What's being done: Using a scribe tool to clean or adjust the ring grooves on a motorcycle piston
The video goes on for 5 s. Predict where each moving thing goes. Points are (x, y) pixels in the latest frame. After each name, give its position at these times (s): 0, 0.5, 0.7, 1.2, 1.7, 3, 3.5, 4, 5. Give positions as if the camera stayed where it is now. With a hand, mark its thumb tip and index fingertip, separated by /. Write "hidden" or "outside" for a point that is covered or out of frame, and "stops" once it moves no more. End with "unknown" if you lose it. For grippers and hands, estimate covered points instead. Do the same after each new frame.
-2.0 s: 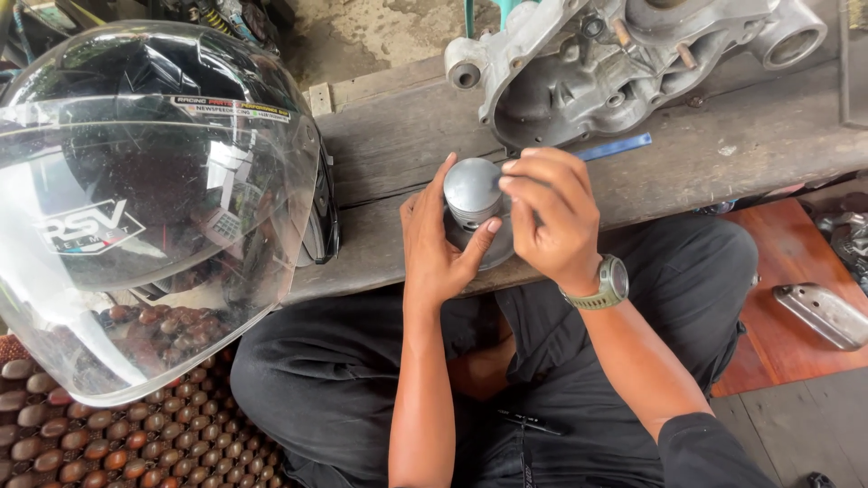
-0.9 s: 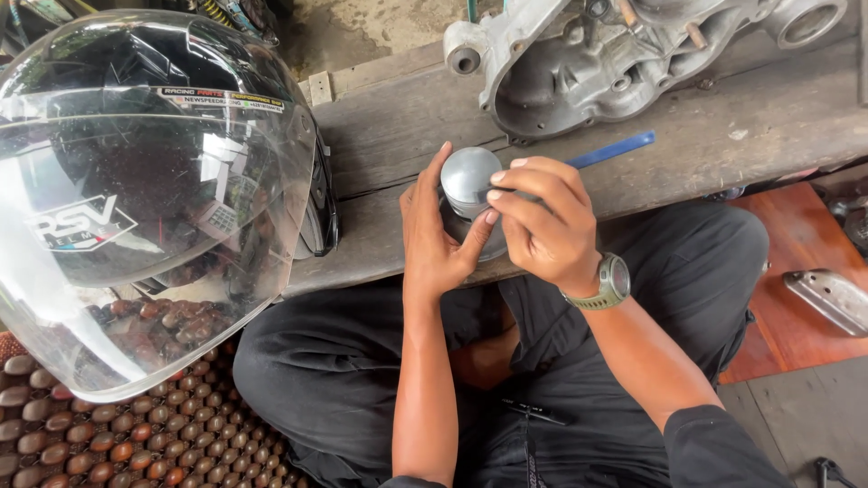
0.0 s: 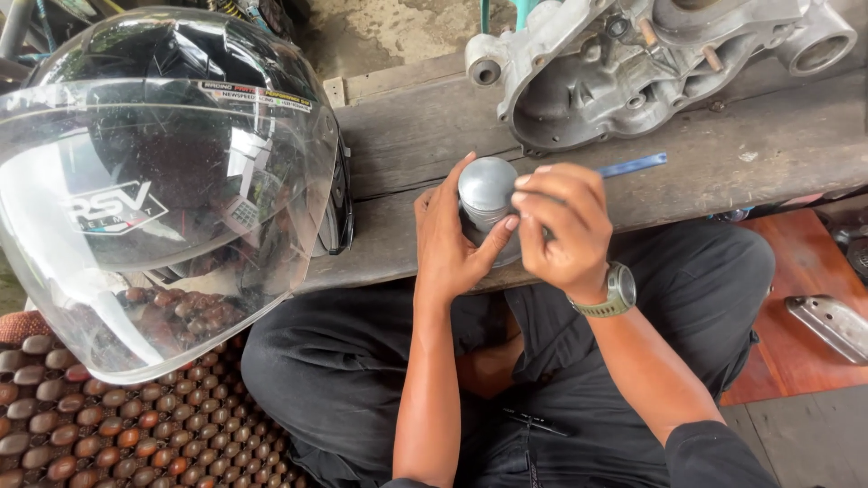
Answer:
thin blue blade tool: (608, 171) (613, 163) (604, 173) (611, 164) (625, 155) (646, 155) (664, 146) (611, 140) (603, 129)
silver motorcycle piston: (487, 192) (488, 194) (485, 193) (485, 194) (486, 192) (480, 177) (480, 179) (477, 177) (472, 175)
left hand: (522, 222)/(474, 154) (519, 222)/(476, 156) (520, 220)/(473, 153) (530, 234)/(468, 155) (537, 266)/(454, 150) (530, 224)/(436, 144) (517, 202)/(453, 147) (513, 205)/(460, 148) (509, 201)/(456, 142)
right hand: (522, 194)/(511, 198) (535, 176)/(517, 175) (519, 195)/(503, 199) (533, 175)/(518, 174) (545, 173)/(532, 174) (574, 169)/(558, 170) (586, 159)/(571, 154) (531, 177)/(508, 175) (529, 149)/(513, 154)

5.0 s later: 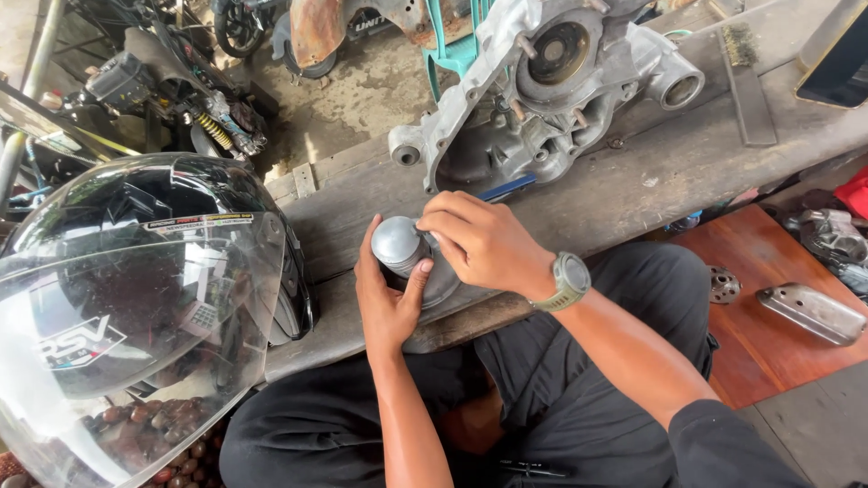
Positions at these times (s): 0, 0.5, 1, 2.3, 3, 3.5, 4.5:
thin blue blade tool: (491, 194) (483, 180) (479, 185) (465, 199) (460, 205) (468, 200) (465, 196)
left hand: (438, 262)/(380, 219) (437, 260)/(379, 216) (437, 262)/(376, 217) (431, 262)/(368, 217) (429, 259)/(374, 221) (426, 260)/(379, 224) (420, 260)/(372, 221)
right hand: (433, 220)/(420, 227) (426, 219)/(416, 230) (428, 220)/(413, 232) (418, 239)/(402, 242) (411, 240)/(398, 246) (421, 222)/(402, 226) (416, 220)/(400, 225)

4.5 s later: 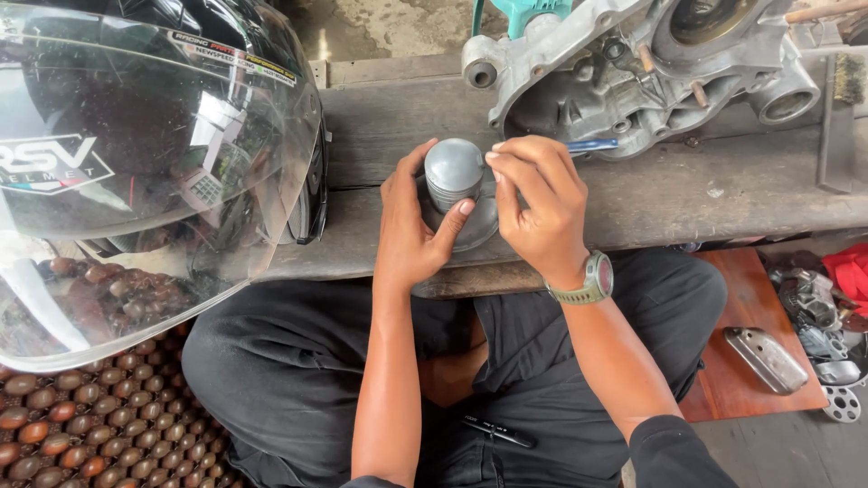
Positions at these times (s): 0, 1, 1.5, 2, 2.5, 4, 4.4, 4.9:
thin blue blade tool: (574, 146) (568, 148) (554, 152) (570, 149) (552, 160) (578, 169) (583, 165) (567, 168)
right hand: (501, 157)/(483, 157) (492, 164)/(477, 166) (482, 173)/(465, 178) (495, 162)/(479, 163) (481, 177)/(466, 178) (502, 165)/(489, 160) (509, 161)/(492, 158) (493, 177)/(476, 171)

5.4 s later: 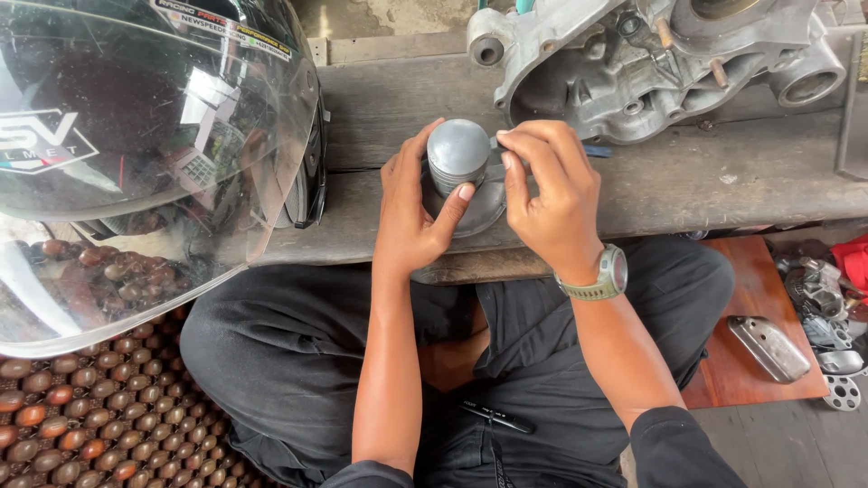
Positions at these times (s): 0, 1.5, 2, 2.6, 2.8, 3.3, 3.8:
thin blue blade tool: (589, 150) (589, 143) (571, 147) (586, 144) (588, 149) (591, 146) (565, 152)
right hand: (510, 146)/(495, 138) (507, 152)/(490, 141) (491, 159)/(472, 150) (506, 152)/(488, 143) (506, 146)/(491, 137) (510, 149)/(495, 139) (487, 166)/(468, 159)

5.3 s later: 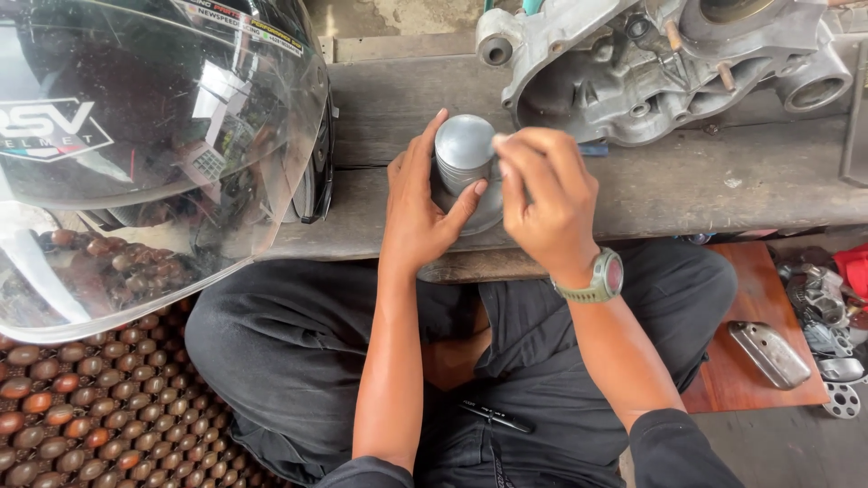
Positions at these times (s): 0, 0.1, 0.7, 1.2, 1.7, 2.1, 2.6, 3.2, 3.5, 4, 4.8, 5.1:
thin blue blade tool: (585, 149) (600, 151) (582, 149) (599, 150) (592, 151) (587, 145) (617, 138) (595, 148) (605, 145) (599, 142) (618, 148) (611, 147)
left hand: (487, 184)/(443, 113) (486, 186)/(442, 113) (483, 186)/(444, 116) (479, 184)/(445, 113) (472, 188)/(444, 120) (466, 189)/(450, 126) stops
right hand: (506, 153)/(493, 142) (522, 140)/(508, 127) (503, 156)/(487, 148) (523, 146)/(509, 141) (512, 163)/(507, 160) (511, 167)/(496, 163) (534, 139)/(523, 141) (516, 166)/(504, 162) (524, 166)/(516, 160) (513, 150)/(499, 145) (539, 142)/(525, 136) (528, 154)/(513, 150)

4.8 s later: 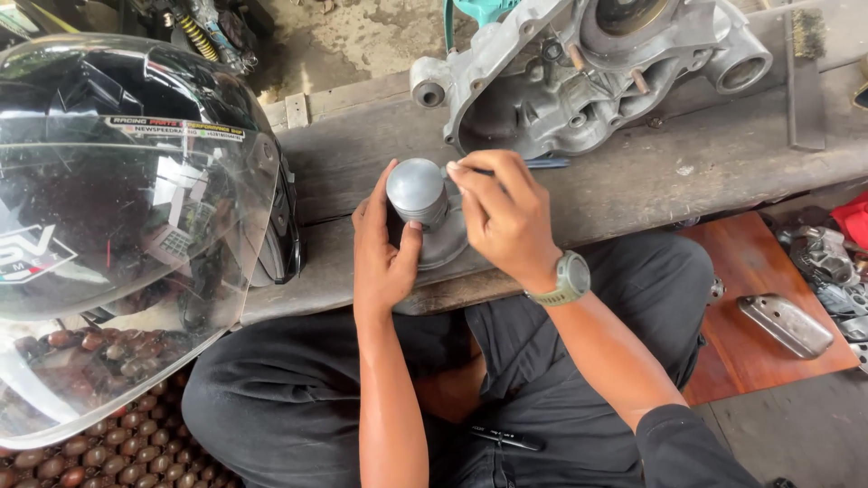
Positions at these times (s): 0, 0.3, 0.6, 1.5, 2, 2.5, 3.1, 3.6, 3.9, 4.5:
thin blue blade tool: (534, 164) (529, 164) (523, 170) (541, 161) (532, 170) (537, 163) (518, 171) (535, 166) (531, 172) (515, 184)
left hand: (416, 224)/(395, 170) (414, 223)/(393, 169) (412, 224)/(393, 168) (410, 223)/(390, 166) (412, 226)/(389, 167) (444, 225)/(392, 166) (443, 223)/(396, 169) (443, 224)/(396, 168) (441, 222)/(394, 164) (434, 223)/(386, 164)
right hand: (464, 172)/(449, 170) (458, 184)/(441, 184) (450, 198)/(431, 203) (468, 171)/(453, 169) (458, 192)/(441, 190) (465, 173)/(451, 172) (451, 198)/(431, 197) (465, 176)/(448, 170) (460, 183)/(443, 177) (447, 200)/(427, 198)

